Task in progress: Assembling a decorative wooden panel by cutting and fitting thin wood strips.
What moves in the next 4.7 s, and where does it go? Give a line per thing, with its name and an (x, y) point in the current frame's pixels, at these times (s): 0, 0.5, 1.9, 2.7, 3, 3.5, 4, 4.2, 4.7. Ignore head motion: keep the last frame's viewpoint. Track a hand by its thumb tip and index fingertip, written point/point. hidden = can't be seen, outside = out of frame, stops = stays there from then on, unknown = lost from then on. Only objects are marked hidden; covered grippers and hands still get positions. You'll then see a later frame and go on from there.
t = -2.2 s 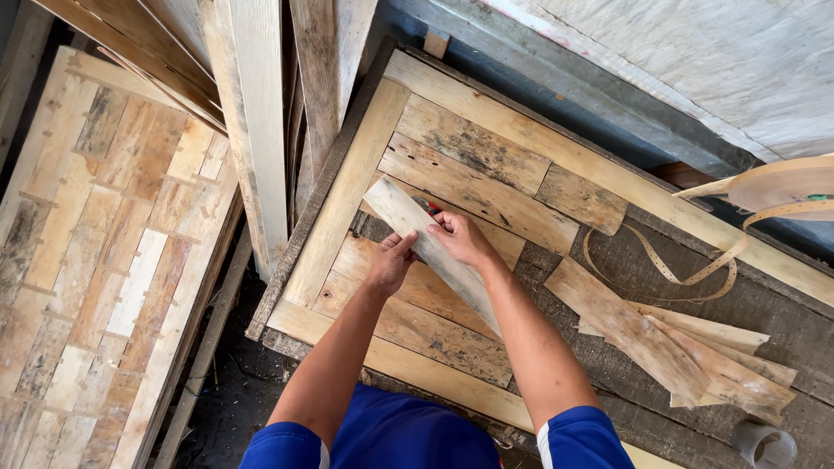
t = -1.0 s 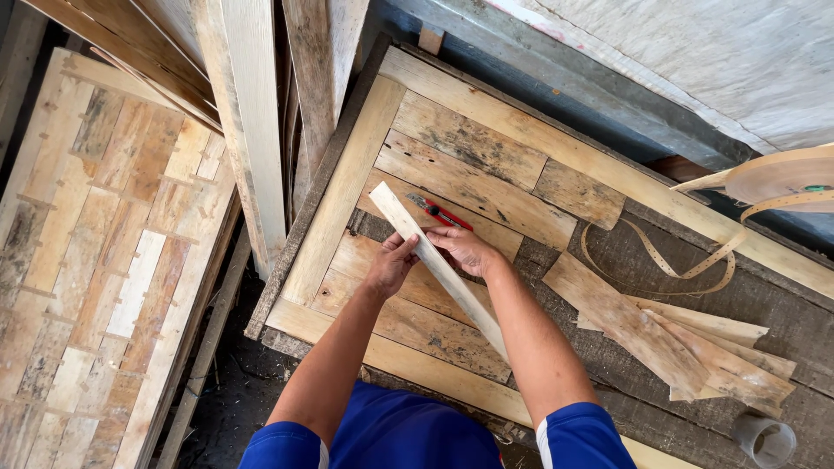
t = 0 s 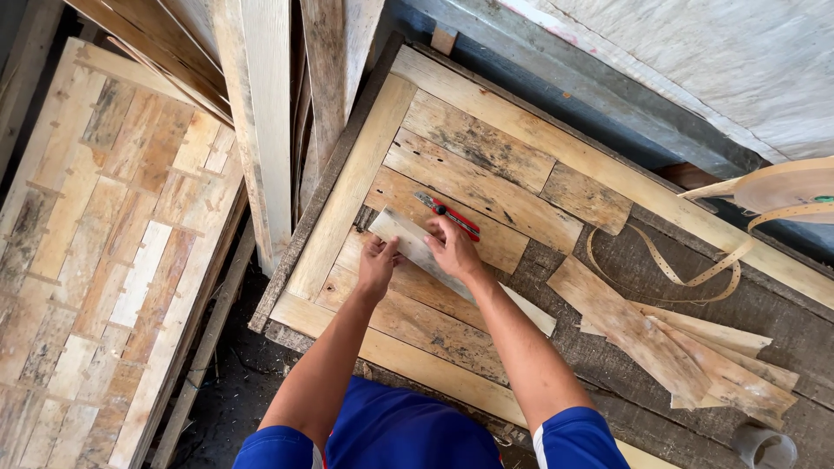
pale wide veneer strip: (443, 266) (442, 269) (458, 288) (453, 271) (449, 267) (443, 262) (482, 275) stops
narrow tapered pale veneer strip: hidden hidden (456, 239) (466, 309) stops
red utility knife: (451, 216) (451, 216) (451, 216) (451, 216) (451, 216) (451, 216) (446, 213) (443, 211) (401, 215)
left hand: (397, 237)/(400, 237) (399, 233)/(404, 237) (404, 250)/(404, 256) (409, 259)/(396, 257) (407, 278)/(392, 250) (406, 281)/(396, 246) (394, 265)/(385, 233) (396, 258)/(385, 228) (397, 257)/(385, 227)
right hand: (424, 237)/(428, 233) (411, 230)/(411, 223) (474, 259)/(472, 259) (452, 284)/(462, 262) (449, 280)/(457, 259) (445, 276)/(451, 255) (453, 232)/(462, 207) (451, 229)/(458, 203) (414, 224)/(406, 206)

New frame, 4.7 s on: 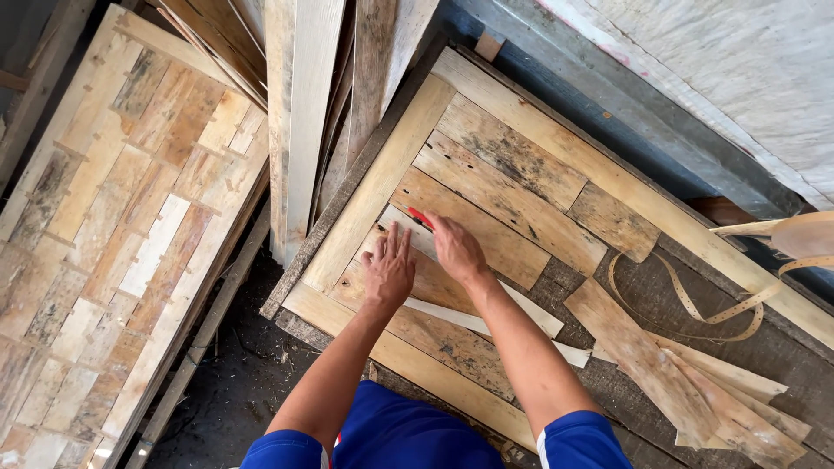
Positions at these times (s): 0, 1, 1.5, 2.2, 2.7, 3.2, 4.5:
red utility knife: (424, 219) (414, 220) (414, 222) (419, 227) (424, 231) (428, 234) (463, 260)
right hand: (436, 230)/(430, 211) (430, 236)/(423, 213) (431, 238)/(423, 212) (437, 243)/(429, 221) (444, 247)/(435, 225) (446, 250)/(438, 228) (482, 277)/(472, 255)

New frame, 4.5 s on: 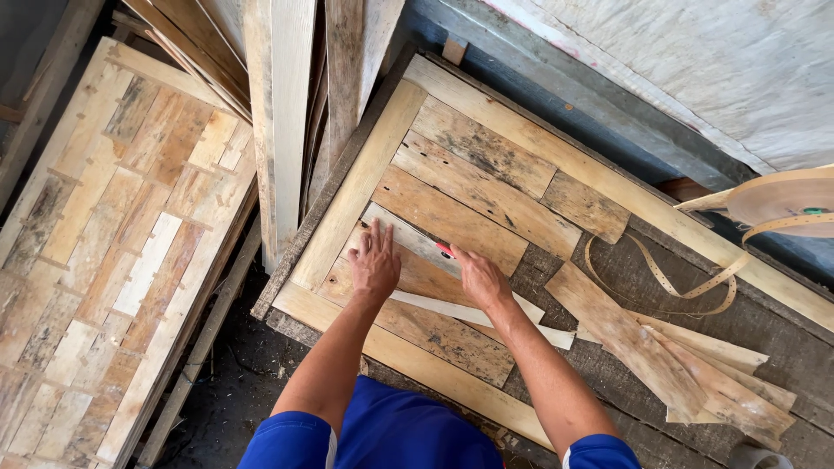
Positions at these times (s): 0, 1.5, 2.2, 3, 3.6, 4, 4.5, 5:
red utility knife: (447, 250) (493, 242) (493, 242) (493, 242) (493, 242) (486, 232) (483, 254) (468, 268)
left hand: (396, 254)/(387, 225) (397, 255)/(385, 226) (407, 243)/(394, 220) (449, 223)/(446, 194) (432, 239)/(428, 211) (422, 250)/(418, 218) (411, 259)/(408, 234) (406, 263)/(405, 236)
right hand: (467, 266)/(455, 246) (409, 237)/(414, 227) (437, 210)/(442, 210) (570, 128)/(574, 123) (523, 180)/(529, 175) (476, 242)/(494, 223) (476, 260)/(490, 251) (460, 278)/(474, 263)

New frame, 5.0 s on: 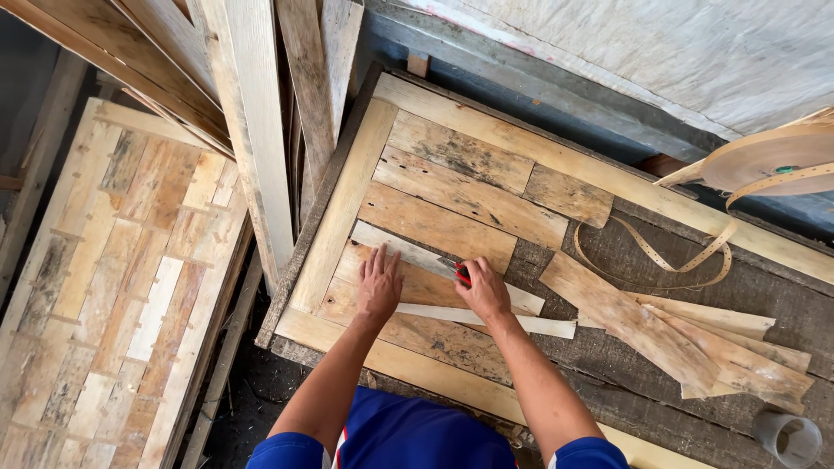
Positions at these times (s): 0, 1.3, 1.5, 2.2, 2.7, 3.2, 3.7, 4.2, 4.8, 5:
red utility knife: (463, 274) (459, 272) (459, 271) (424, 234) (419, 233) (418, 234) (426, 235) (468, 210) stops
left hand: (401, 276)/(396, 250) (397, 277)/(395, 248) (398, 276)/(396, 248) (403, 262)/(387, 222) (399, 257)/(393, 219) stops
right hand: (456, 284)/(467, 268) (452, 278)/(462, 261) (453, 277)/(463, 261) (427, 250)/(429, 225) (427, 245)/(423, 222) (432, 249)/(423, 225) (432, 250)/(431, 223) (467, 224)/(479, 200) stops

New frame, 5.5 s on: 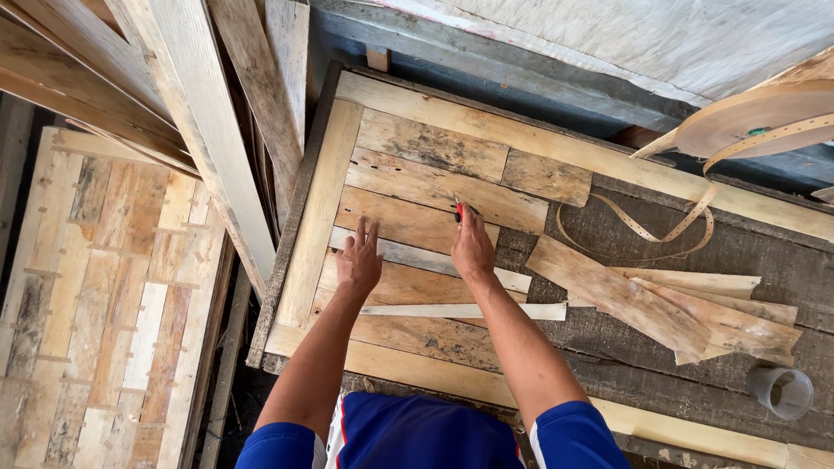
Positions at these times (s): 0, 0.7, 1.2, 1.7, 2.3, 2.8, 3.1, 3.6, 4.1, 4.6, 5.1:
narrow tapered pale veneer strip: (456, 310) (456, 310) (456, 310) (456, 310) (456, 310) (456, 310) (456, 310) (456, 310) (463, 314) (477, 292) (501, 181)
red utility knife: (460, 212) (495, 244) (534, 274) (531, 278) (533, 280) (537, 280) (537, 281) (557, 293) (523, 305) (549, 289) (570, 197)
left hand: (380, 259)/(373, 221) (382, 259)/(372, 223) (389, 277)/(378, 249) (387, 280)/(379, 251) (385, 282)/(380, 252) (384, 284)/(381, 253) (383, 285)/(382, 253) (389, 282)/(382, 256) (427, 311)/(431, 295) (444, 285)/(443, 285) (461, 199)/(458, 178)
right hand: (460, 227)/(467, 202) (493, 253)/(501, 232) (525, 280)/(533, 271) (522, 284)/(530, 276) (524, 285)/(533, 279) (528, 284)/(535, 282) (528, 284)/(536, 281) (547, 296)/(556, 290) (517, 322)/(530, 308) (547, 294)/(553, 289) (551, 206)/(556, 193)

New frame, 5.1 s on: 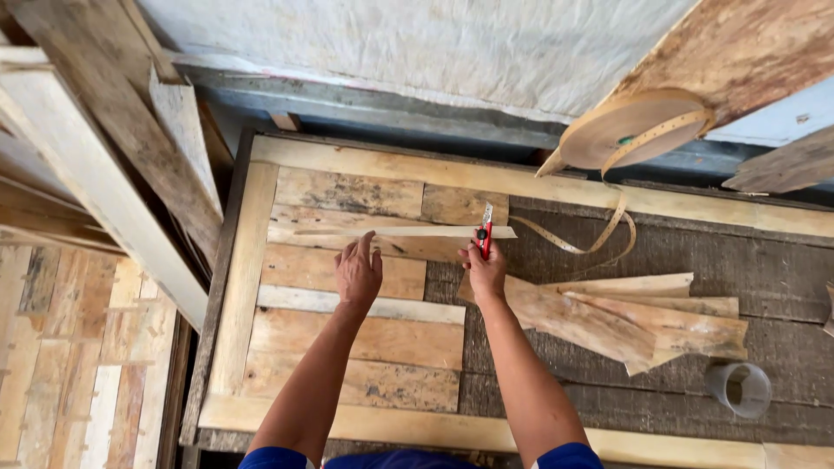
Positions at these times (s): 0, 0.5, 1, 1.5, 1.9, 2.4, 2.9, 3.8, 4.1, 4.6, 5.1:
narrow tapered pale veneer strip: (407, 231) (409, 156) hidden hidden hidden hidden hidden hidden hidden hidden hidden
red utility knife: (486, 233) (486, 181) (488, 206) (487, 334) (507, 362) (514, 382) (510, 390) (543, 382) (550, 379) stops
perforated brown paper tape: (585, 251) (585, 251) (585, 251) (585, 251) (585, 251) (585, 251) (585, 251) (585, 251) (585, 251) (585, 251) (571, 263)
left hand: (377, 251)/(371, 232) (389, 183)/(381, 150) (407, 217)/(399, 189) (427, 336)/(425, 325) (438, 368)/(435, 356) (437, 394)/(436, 368) (440, 401)/(440, 371) (500, 381)/(494, 370) (528, 370)/(521, 359) (541, 323)/(534, 313) (542, 300)/(535, 290)
right hand: (470, 244)/(474, 231) (478, 174)/(481, 170) (480, 200)/(479, 196) (489, 328)/(478, 322) (507, 357)/(500, 354) (514, 380)/(511, 374) (510, 388)/(508, 382) (543, 384)/(550, 374) (571, 358)/(575, 346) (584, 284)/(594, 255) (571, 268)/(574, 263)

